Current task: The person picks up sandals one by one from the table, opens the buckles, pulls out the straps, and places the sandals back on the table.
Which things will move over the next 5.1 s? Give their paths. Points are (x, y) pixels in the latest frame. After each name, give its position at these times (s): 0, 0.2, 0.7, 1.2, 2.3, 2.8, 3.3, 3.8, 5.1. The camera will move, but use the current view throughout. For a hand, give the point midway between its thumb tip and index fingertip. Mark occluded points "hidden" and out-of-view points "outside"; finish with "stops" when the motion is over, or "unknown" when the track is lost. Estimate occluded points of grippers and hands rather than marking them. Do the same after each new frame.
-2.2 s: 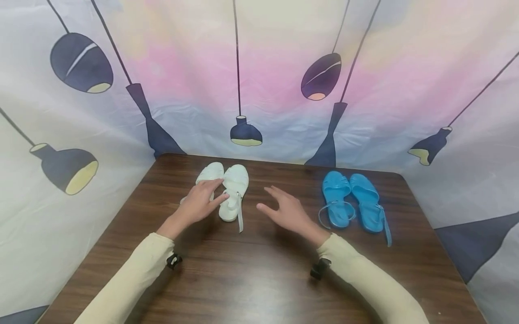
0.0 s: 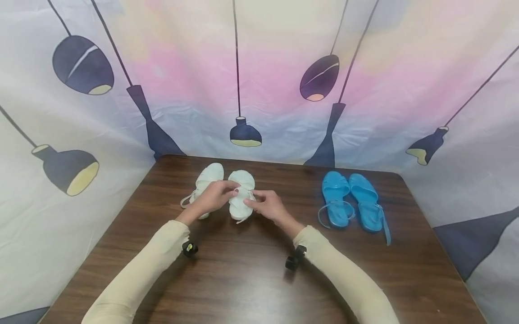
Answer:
white sandal: (241, 194) (246, 195) (265, 202) (277, 220) (275, 236) stops
left hand: (232, 190) (237, 190) (253, 198) (265, 219) (264, 239) (280, 240) (278, 248) stops
right hand: (239, 196) (246, 196) (264, 204) (278, 226) (279, 248) (281, 248) (282, 250) (282, 256) (282, 255)

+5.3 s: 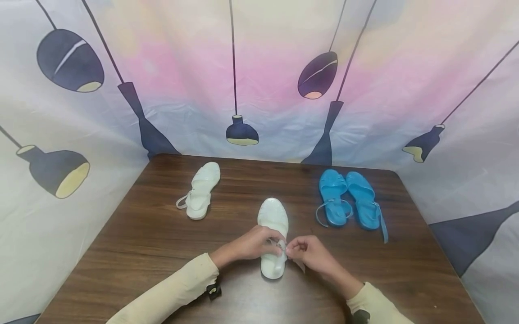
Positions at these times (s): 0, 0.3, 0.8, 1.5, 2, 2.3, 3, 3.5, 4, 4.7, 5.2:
right hand: (279, 253) (284, 257) (279, 252) (282, 252) (278, 249) (282, 256) (279, 251) (280, 251) (281, 249) (282, 246) (282, 242)

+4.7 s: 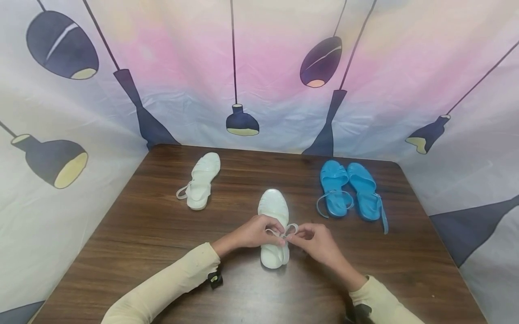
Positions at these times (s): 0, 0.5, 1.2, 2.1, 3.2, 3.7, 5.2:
left hand: (278, 240) (277, 242) (275, 243) (276, 241) (265, 232) (269, 233) (269, 229)
right hand: (282, 238) (282, 234) (285, 230) (301, 243) (275, 236) stops

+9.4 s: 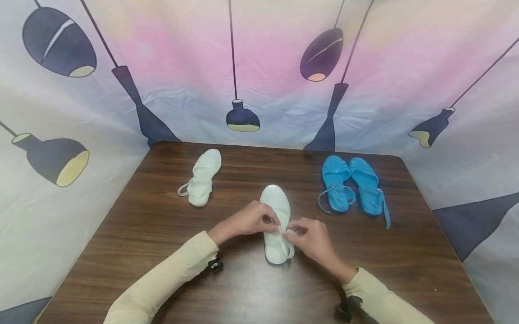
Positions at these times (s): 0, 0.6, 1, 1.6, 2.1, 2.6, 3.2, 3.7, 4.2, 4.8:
white sandal: (276, 223) (276, 224) (276, 223) (276, 224) (278, 224) (279, 225) (279, 225) (279, 225) (278, 225) (272, 212)
left hand: (273, 229) (264, 227) (263, 227) (261, 225) (258, 219) unknown
right hand: (279, 232) (280, 233) (279, 233) (280, 233) (283, 233) (285, 230) (286, 227) (284, 229) (281, 232) (275, 218)

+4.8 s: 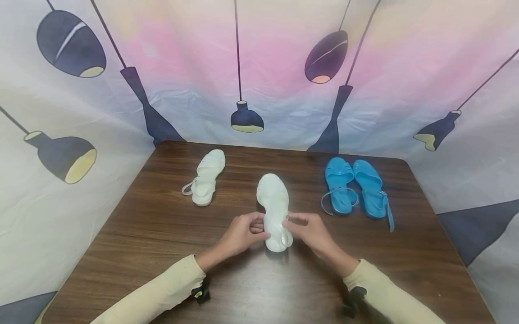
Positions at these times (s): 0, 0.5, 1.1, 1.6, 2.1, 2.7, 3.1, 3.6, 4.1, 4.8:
white sandal: (275, 212) (260, 194) (242, 180) (238, 177) stops
white sandal: (208, 177) (208, 177) (208, 177) (206, 177) (207, 178) (207, 178) (206, 178) (204, 174) (219, 163) (258, 182)
left hand: (263, 229) (248, 206) (224, 185) (194, 174) (189, 179) (190, 181) (189, 180) (185, 174) (199, 167) (240, 187)
right hand: (277, 219) (263, 200) (243, 183) (238, 181) (235, 182) (234, 182) (236, 180) (241, 171) (228, 170) (255, 189)

